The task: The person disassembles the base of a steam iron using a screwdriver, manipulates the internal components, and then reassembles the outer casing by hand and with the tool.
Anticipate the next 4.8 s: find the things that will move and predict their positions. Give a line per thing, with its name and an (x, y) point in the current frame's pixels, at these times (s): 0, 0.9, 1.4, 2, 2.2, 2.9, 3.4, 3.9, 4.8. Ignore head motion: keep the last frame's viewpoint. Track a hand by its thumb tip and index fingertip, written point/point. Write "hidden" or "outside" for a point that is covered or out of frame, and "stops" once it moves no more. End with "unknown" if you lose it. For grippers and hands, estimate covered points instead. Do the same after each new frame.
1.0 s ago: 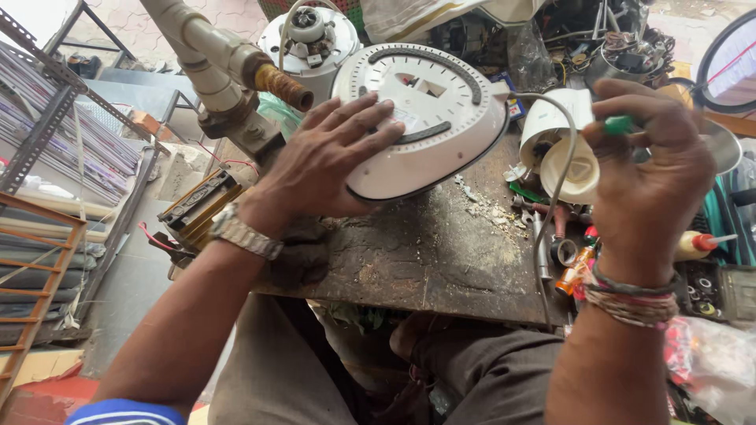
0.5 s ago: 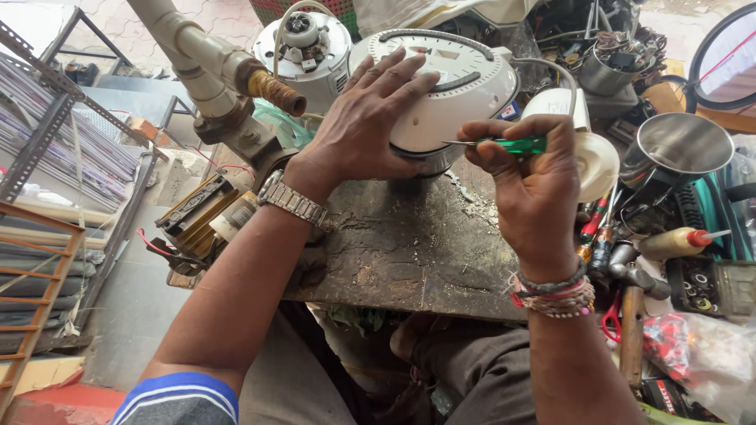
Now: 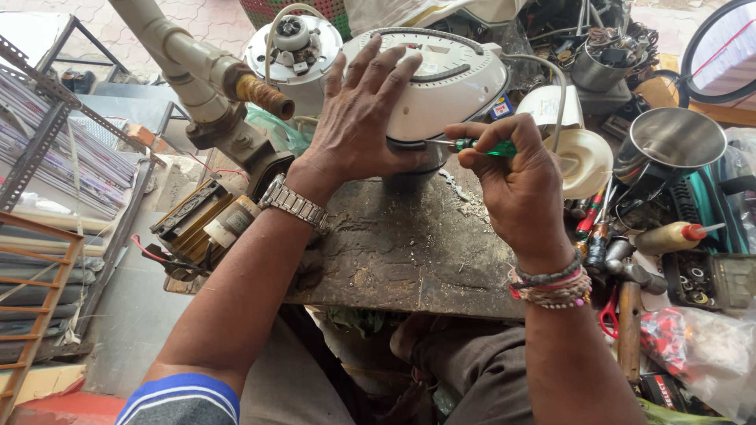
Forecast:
white and black steam iron with base: (428, 99) (429, 86) (423, 79) (447, 86) (452, 81) (450, 77) (451, 73) (449, 79) (458, 92)
green-handled screwdriver: (478, 146) (473, 131) (454, 107) (505, 118) (478, 123) (482, 103) (477, 109) (474, 109) (495, 141)
left hand: (425, 163)/(414, 55) (426, 149)/(423, 44) (441, 120)/(414, 27) (461, 143)/(449, 53) (458, 136)/(448, 41) (455, 115)/(460, 7) (453, 115)/(461, 21) (457, 113)/(465, 22) (469, 143)/(480, 59)
right hand: (462, 150)/(480, 143) (455, 136)/(458, 116) (457, 118)/(457, 101) (474, 121)/(474, 116) (459, 131)/(466, 112) (469, 100)/(481, 81) (461, 106)/(474, 86) (459, 104)/(469, 87) (473, 135)/(478, 126)

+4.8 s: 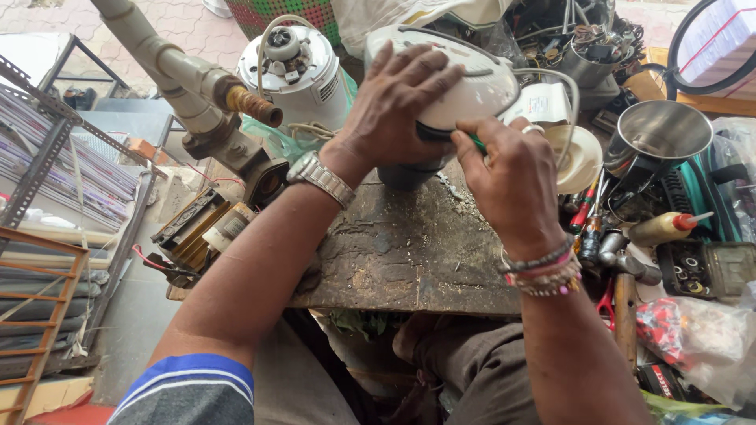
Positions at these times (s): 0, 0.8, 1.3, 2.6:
white and black steam iron with base: (439, 94) (404, 133) (403, 130) (397, 125)
green-handled screwdriver: (476, 141) (576, 122) (488, 151) (404, 161)
left hand: (453, 143)/(458, 63) (424, 215)/(412, 155) (412, 221)/(407, 146) (410, 218)/(400, 145)
right hand: (454, 135)/(459, 127) (553, 119)/(561, 112) (462, 164)/(467, 139) (380, 175)/(382, 144)

